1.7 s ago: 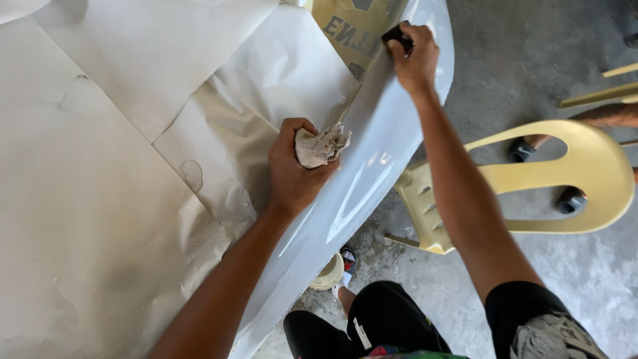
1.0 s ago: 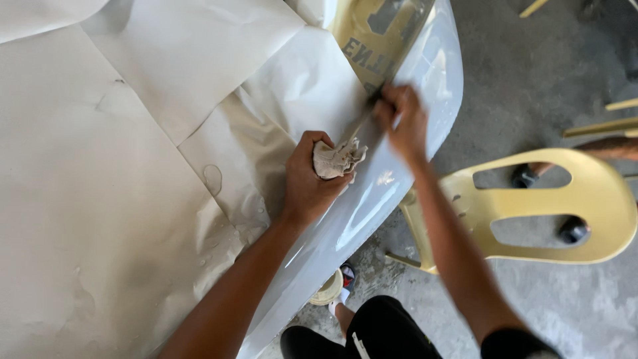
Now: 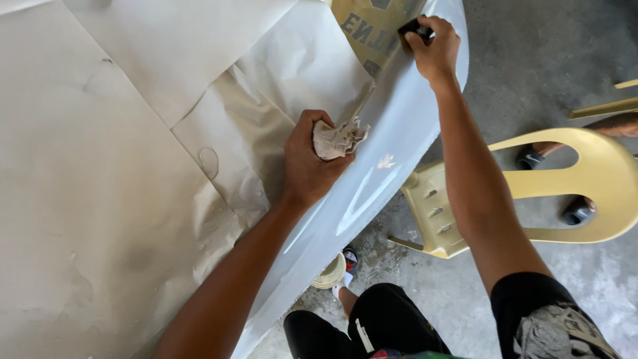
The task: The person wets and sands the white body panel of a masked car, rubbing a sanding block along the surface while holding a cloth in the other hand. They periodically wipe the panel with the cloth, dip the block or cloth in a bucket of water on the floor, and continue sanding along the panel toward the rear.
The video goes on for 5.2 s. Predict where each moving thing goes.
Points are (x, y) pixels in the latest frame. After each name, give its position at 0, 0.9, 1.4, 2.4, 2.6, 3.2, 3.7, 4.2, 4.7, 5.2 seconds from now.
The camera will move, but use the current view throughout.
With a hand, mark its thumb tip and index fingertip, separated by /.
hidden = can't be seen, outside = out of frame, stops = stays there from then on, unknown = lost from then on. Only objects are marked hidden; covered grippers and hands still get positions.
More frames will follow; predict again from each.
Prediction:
crumpled off-white cloth: (337, 140) (336, 141) (345, 137) (340, 138) (331, 141) (368, 207) (323, 274) (320, 267) (346, 273) (295, 184)
black sanding block: (414, 33) (355, 169) (391, 91) (425, 51) (420, 124) (407, 301) (364, 301) (355, 324) (384, 304) (347, 263)
left hand: (352, 148)/(331, 127) (351, 151)/(333, 127) (359, 151)/(338, 123) (357, 151)/(336, 125) (347, 151)/(328, 127) (379, 212)/(381, 186) (332, 274)/(321, 258) (334, 259)/(323, 254) (353, 281)/(363, 264) (293, 207)/(316, 168)
right hand: (406, 28)/(414, 12) (351, 166)/(352, 147) (386, 95)/(395, 77) (415, 49)/(428, 32) (341, 183)/(350, 156) (422, 312)/(411, 290) (372, 304)/(367, 293) (360, 325)/(356, 316) (385, 298)/(383, 280) (351, 268)/(346, 249)

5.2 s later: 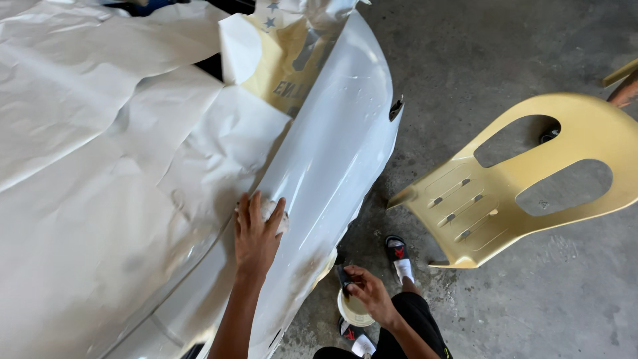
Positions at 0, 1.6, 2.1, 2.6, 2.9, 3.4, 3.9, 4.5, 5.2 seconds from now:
crumpled off-white cloth: (271, 214) (273, 156) (285, 172) (287, 156) (288, 151) (299, 155) (290, 138) (300, 153) (305, 158)
black sanding block: (345, 279) (312, 170) (340, 142) (361, 122) (296, 238) (319, 181) (354, 134) (327, 134) (333, 141)
left hand: (278, 234)/(281, 198) (289, 159)/(272, 144) (302, 178)/(289, 160) (302, 160)/(289, 148) (302, 154)/(291, 141) (304, 142)/(303, 147) (303, 134)/(299, 131) (307, 152)/(315, 138) (310, 155)/(321, 147)
right hand: (347, 283)/(344, 267) (307, 186)/(302, 170) (335, 157)/(335, 139) (356, 132)/(353, 117) (296, 254)/(285, 239) (321, 200)/(320, 180) (356, 137)/(353, 124) (328, 156)/(334, 134) (336, 164)/(343, 138)

